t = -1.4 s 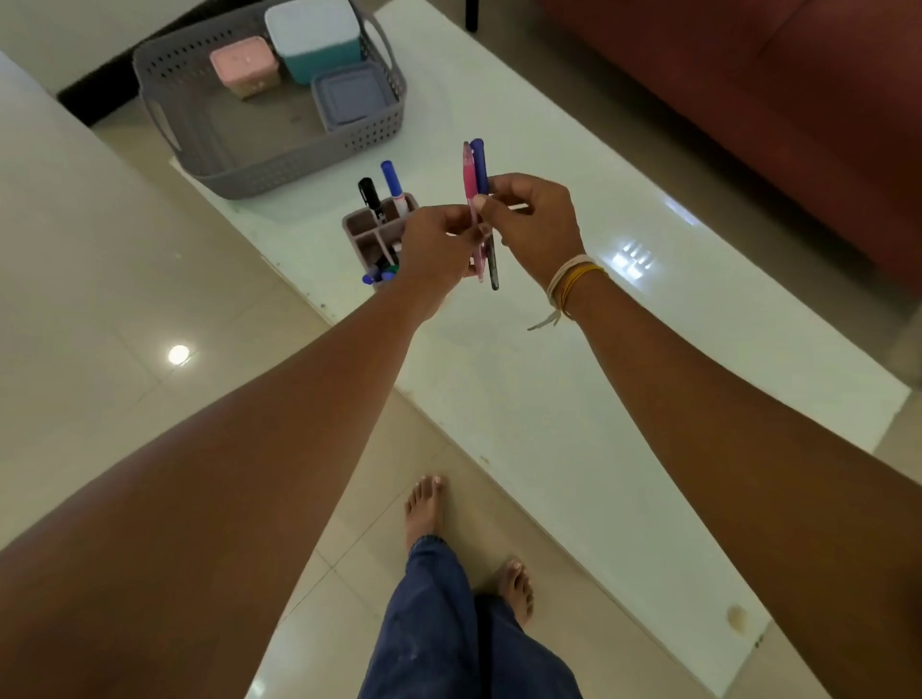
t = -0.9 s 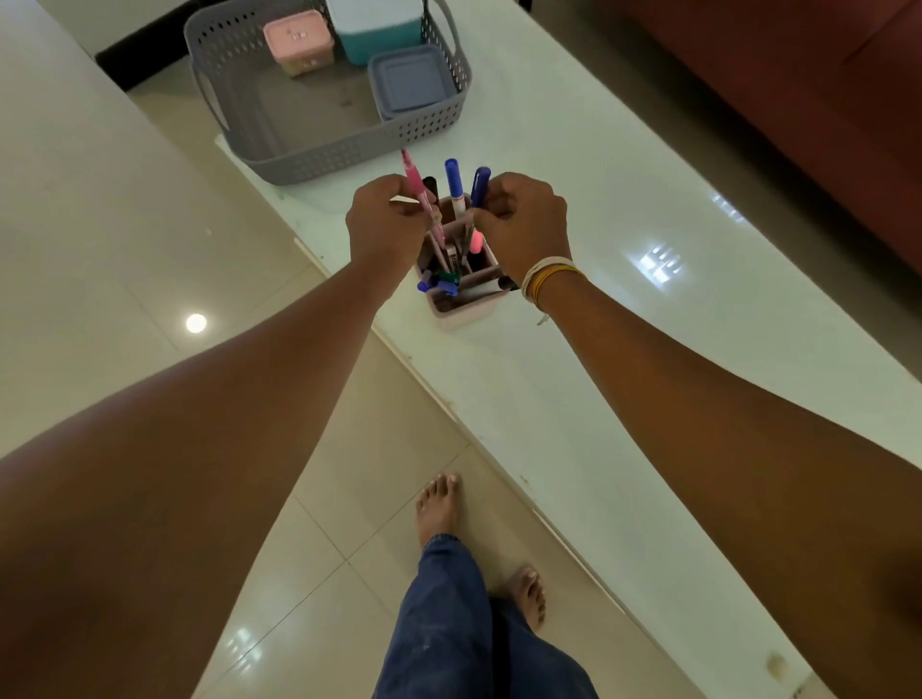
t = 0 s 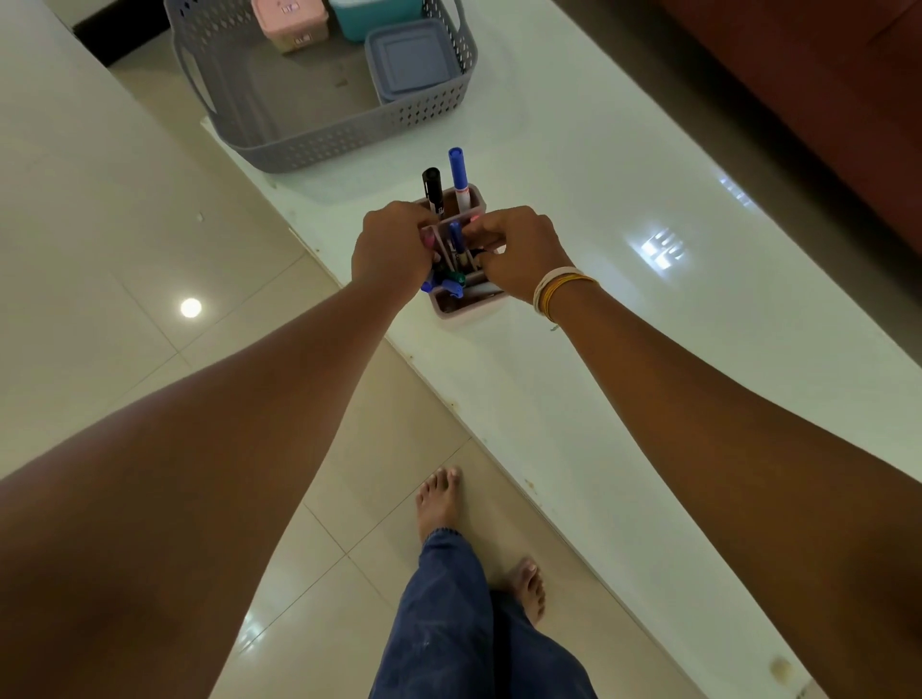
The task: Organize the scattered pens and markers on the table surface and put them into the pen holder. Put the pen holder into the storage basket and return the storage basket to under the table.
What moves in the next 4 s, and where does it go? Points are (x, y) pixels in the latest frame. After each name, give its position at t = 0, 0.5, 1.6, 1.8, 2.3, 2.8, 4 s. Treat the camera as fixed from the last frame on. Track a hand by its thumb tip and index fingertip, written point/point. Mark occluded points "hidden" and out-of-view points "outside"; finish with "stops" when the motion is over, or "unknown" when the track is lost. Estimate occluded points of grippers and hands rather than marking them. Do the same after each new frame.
pink pen: (429, 238) (550, 282) (550, 282) (550, 282) (550, 282) (542, 311) outside
dark blue capped pen: (458, 242) (585, 276) (585, 276) (585, 276) (585, 276) (579, 310) (284, 4)
blue capped marker: hidden (709, 381) (669, 322) (638, 292) (624, 362) (601, 357) (302, 32)
dusty pink pen holder: (460, 255) (460, 255) hidden hidden (621, 361) (592, 354) outside
left hand: (413, 235)/(431, 231) (409, 276)/(388, 234) unknown
right hand: (492, 255)/(462, 233) (639, 313)/(616, 289) (647, 321)/(663, 300) (613, 295)/(618, 274) (607, 333)/(630, 349) (605, 356)/(597, 347) (336, 21)/(330, 57)

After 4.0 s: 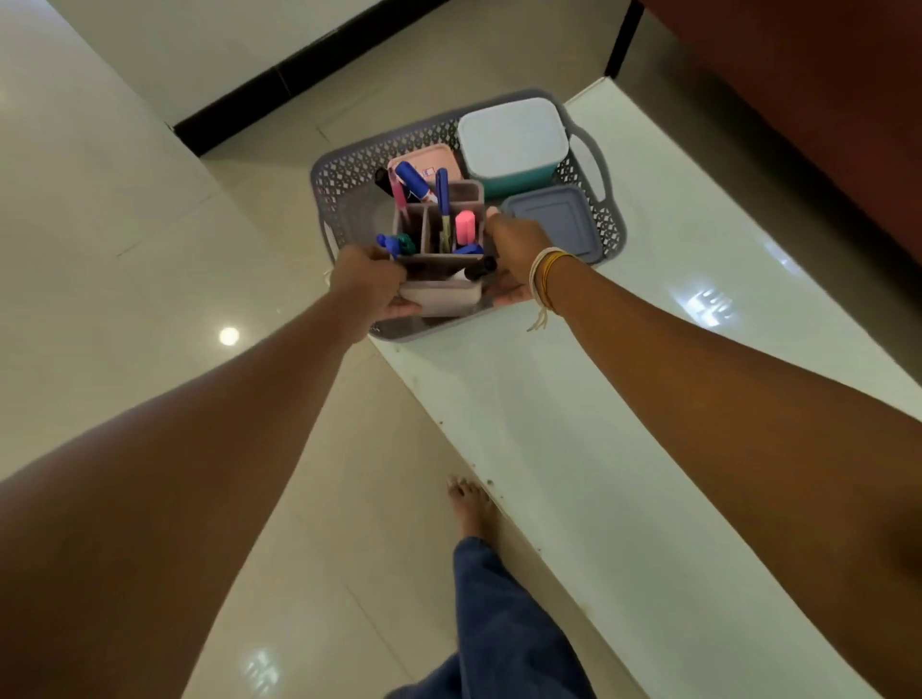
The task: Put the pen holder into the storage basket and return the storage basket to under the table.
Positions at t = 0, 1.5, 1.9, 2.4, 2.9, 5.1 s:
pink pen: (401, 199) (378, 300) (333, 440) (192, 591) (211, 618) (497, 396)
dark blue capped pen: (444, 209) (411, 289) (364, 422) (221, 582) (234, 615) hidden
blue capped marker: (470, 249) (436, 321) (391, 460) (239, 632) (246, 662) hidden
dusty pink pen holder: (439, 249) (428, 316) (389, 425) (267, 567) (278, 599) (515, 397)
gray perforated storage basket: (468, 213) (434, 284) (395, 386) (280, 524) (284, 559) (505, 382)
left hand: (402, 279)/(390, 258) (342, 401)/(350, 377) (304, 525)/(313, 485) (164, 675)/(185, 623) (174, 685)/(200, 644) (488, 421)/(478, 412)
right hand: (490, 217)/(477, 246) (456, 396)/(470, 381) (428, 507)/(438, 487) (302, 643)/(318, 618) (313, 667)/(322, 644) (521, 447)/(529, 443)

